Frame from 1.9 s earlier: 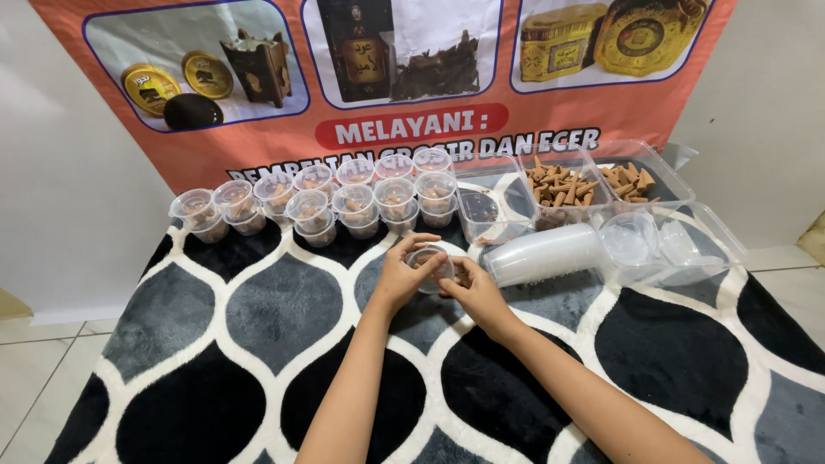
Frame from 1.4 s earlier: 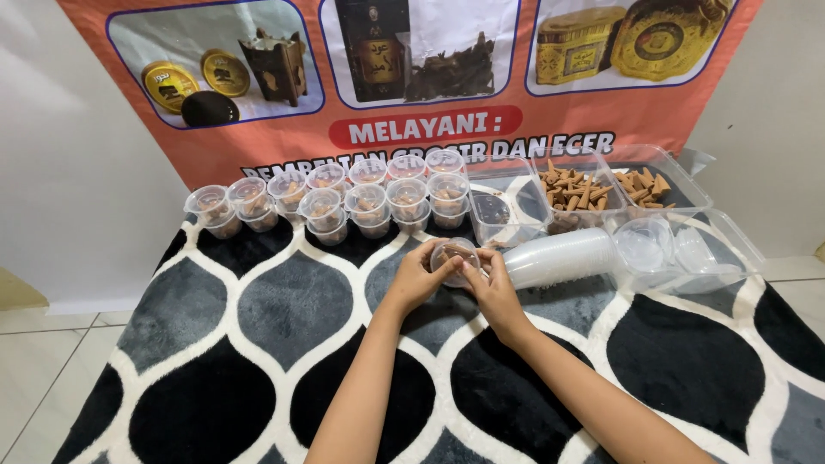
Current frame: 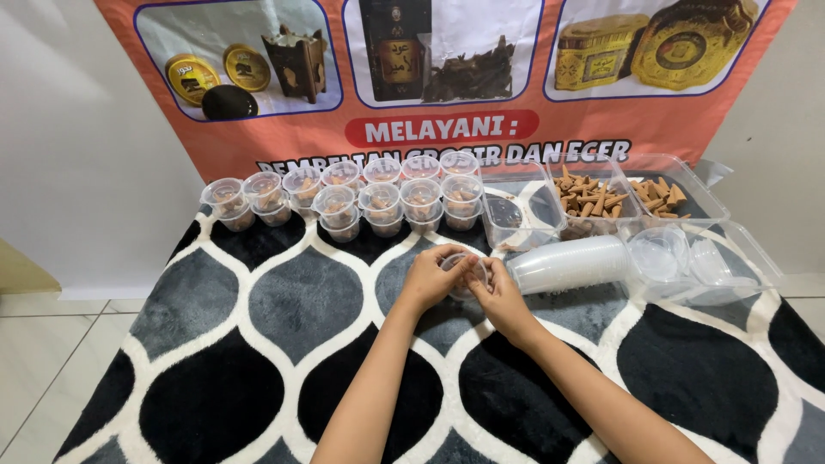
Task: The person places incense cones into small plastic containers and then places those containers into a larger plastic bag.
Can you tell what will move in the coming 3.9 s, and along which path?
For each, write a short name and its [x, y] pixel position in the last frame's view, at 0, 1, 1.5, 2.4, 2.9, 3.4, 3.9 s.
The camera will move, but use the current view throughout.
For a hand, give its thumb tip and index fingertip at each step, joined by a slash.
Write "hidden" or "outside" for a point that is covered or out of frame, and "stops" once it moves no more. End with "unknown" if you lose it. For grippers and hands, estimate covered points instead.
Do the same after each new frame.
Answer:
left hand: [479, 254]/[472, 253] [459, 244]/[464, 232] [471, 257]/[473, 244] [474, 255]/[475, 240] [470, 261]/[472, 245] stops
right hand: [465, 272]/[469, 263] [467, 268]/[468, 269] [473, 267]/[475, 265] stops

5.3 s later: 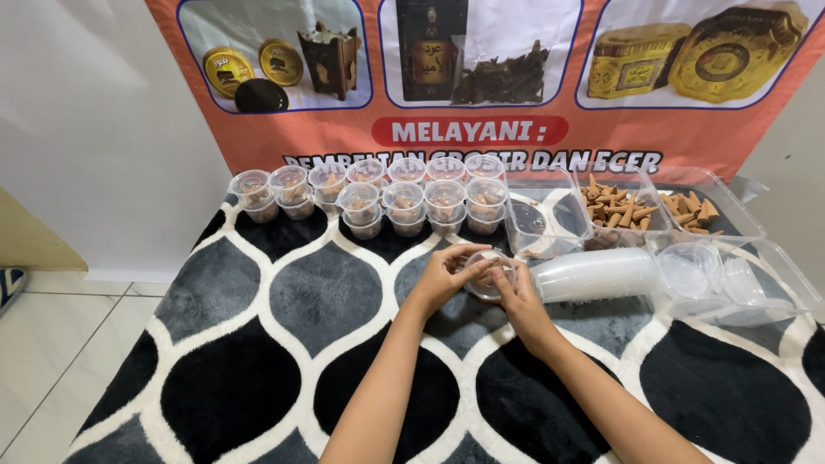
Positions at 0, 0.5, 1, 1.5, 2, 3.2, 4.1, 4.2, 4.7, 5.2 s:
small lidded plastic cup of incense cones: [489, 275] [491, 278] [493, 275] [481, 268] [483, 274] [489, 271] [420, 284] [399, 278] [328, 249] [321, 235]
left hand: [488, 261]/[489, 245] [494, 267]/[494, 250] [499, 267]/[492, 252] [478, 252]/[465, 233] [481, 262]/[466, 251] [486, 267]/[469, 248] [427, 314]/[408, 275] [410, 306]/[388, 273] [346, 266]/[310, 254] [347, 248]/[293, 242]
right hand: [495, 267]/[494, 265] [491, 263]/[490, 271] [497, 260]/[490, 266] [498, 261]/[484, 263] [487, 265]/[485, 260] [493, 259]/[489, 263] [491, 265]/[475, 281] stops

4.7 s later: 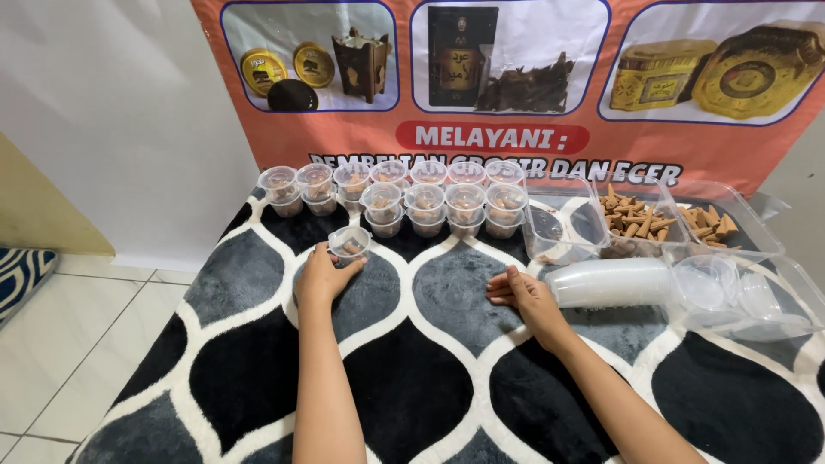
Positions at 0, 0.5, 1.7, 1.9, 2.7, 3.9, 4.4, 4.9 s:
small lidded plastic cup of incense cones: [349, 245] [343, 232] [344, 219] stops
clear rectangular tub full of incense cones: [635, 219] [635, 219] [635, 219] [635, 219] [635, 219] [634, 216] [644, 184] [609, 169]
left hand: [366, 263]/[332, 250] [367, 245]/[315, 237] [369, 240]/[331, 232] [370, 240]/[330, 232] [400, 271]/[372, 255] [529, 254]/[536, 224] [540, 254]/[538, 225] [539, 259]/[557, 225]
right hand: [510, 265]/[488, 282] [510, 266]/[487, 283] [506, 269]/[486, 284] [507, 269]/[487, 285] [534, 259]/[525, 248] [616, 239]/[601, 224] [623, 230]/[618, 203] [603, 208]/[591, 204]

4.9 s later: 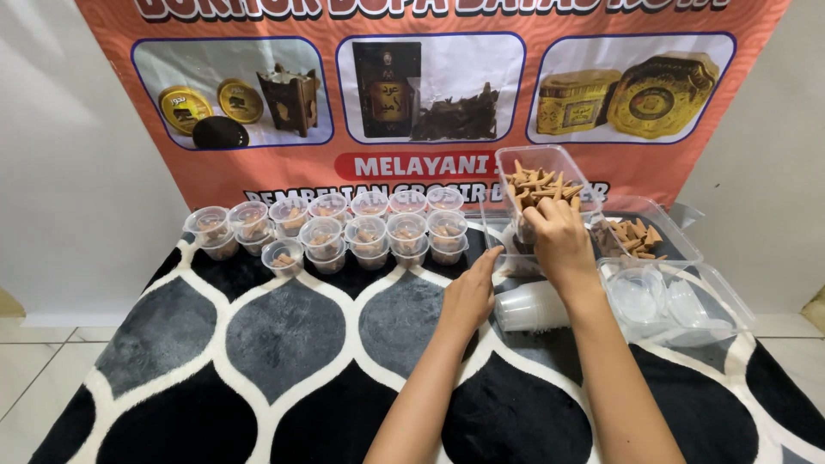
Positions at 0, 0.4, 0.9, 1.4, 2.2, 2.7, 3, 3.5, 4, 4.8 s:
clear rectangular tub full of incense cones: [544, 188] [529, 225] [526, 230] [557, 228] [573, 229] stops
empty clear rectangular tub: [513, 238] [527, 242] [527, 244] [557, 241] [573, 243] stops
small clear plastic cup without lid: hidden hidden hidden hidden hidden [508, 306] [505, 304] [491, 304] [458, 308] [460, 312]
left hand: [487, 281]/[501, 245] [488, 283]/[496, 243] [481, 299]/[495, 263] [505, 277]/[506, 264] [531, 333]/[519, 280] [519, 327]/[507, 289] [516, 326]/[506, 290] [499, 328]/[490, 282] [463, 338]/[445, 293] [467, 340]/[457, 288]
right hand: [543, 226]/[531, 222] [519, 249]/[512, 246] [500, 257]/[507, 252] [532, 252]/[539, 250] [547, 253]/[552, 248] [532, 332]/[515, 286] [527, 328]/[517, 285] [532, 324]/[523, 289] [534, 327]/[522, 291] [589, 237]/[585, 228]

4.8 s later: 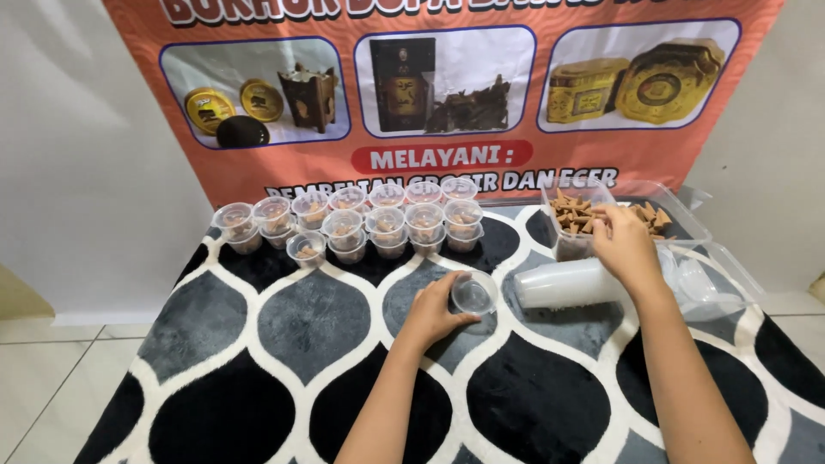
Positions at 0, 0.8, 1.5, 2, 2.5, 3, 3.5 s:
a few brown incense cones: hidden hidden [588, 224] [513, 229] [469, 283] [475, 287] [473, 301]
right hand: [595, 221]/[591, 213] [583, 228]/[569, 216] [585, 230]/[580, 229] [531, 241]/[517, 244] [488, 295]/[481, 298] [481, 302]/[479, 306] [481, 296]/[473, 295]

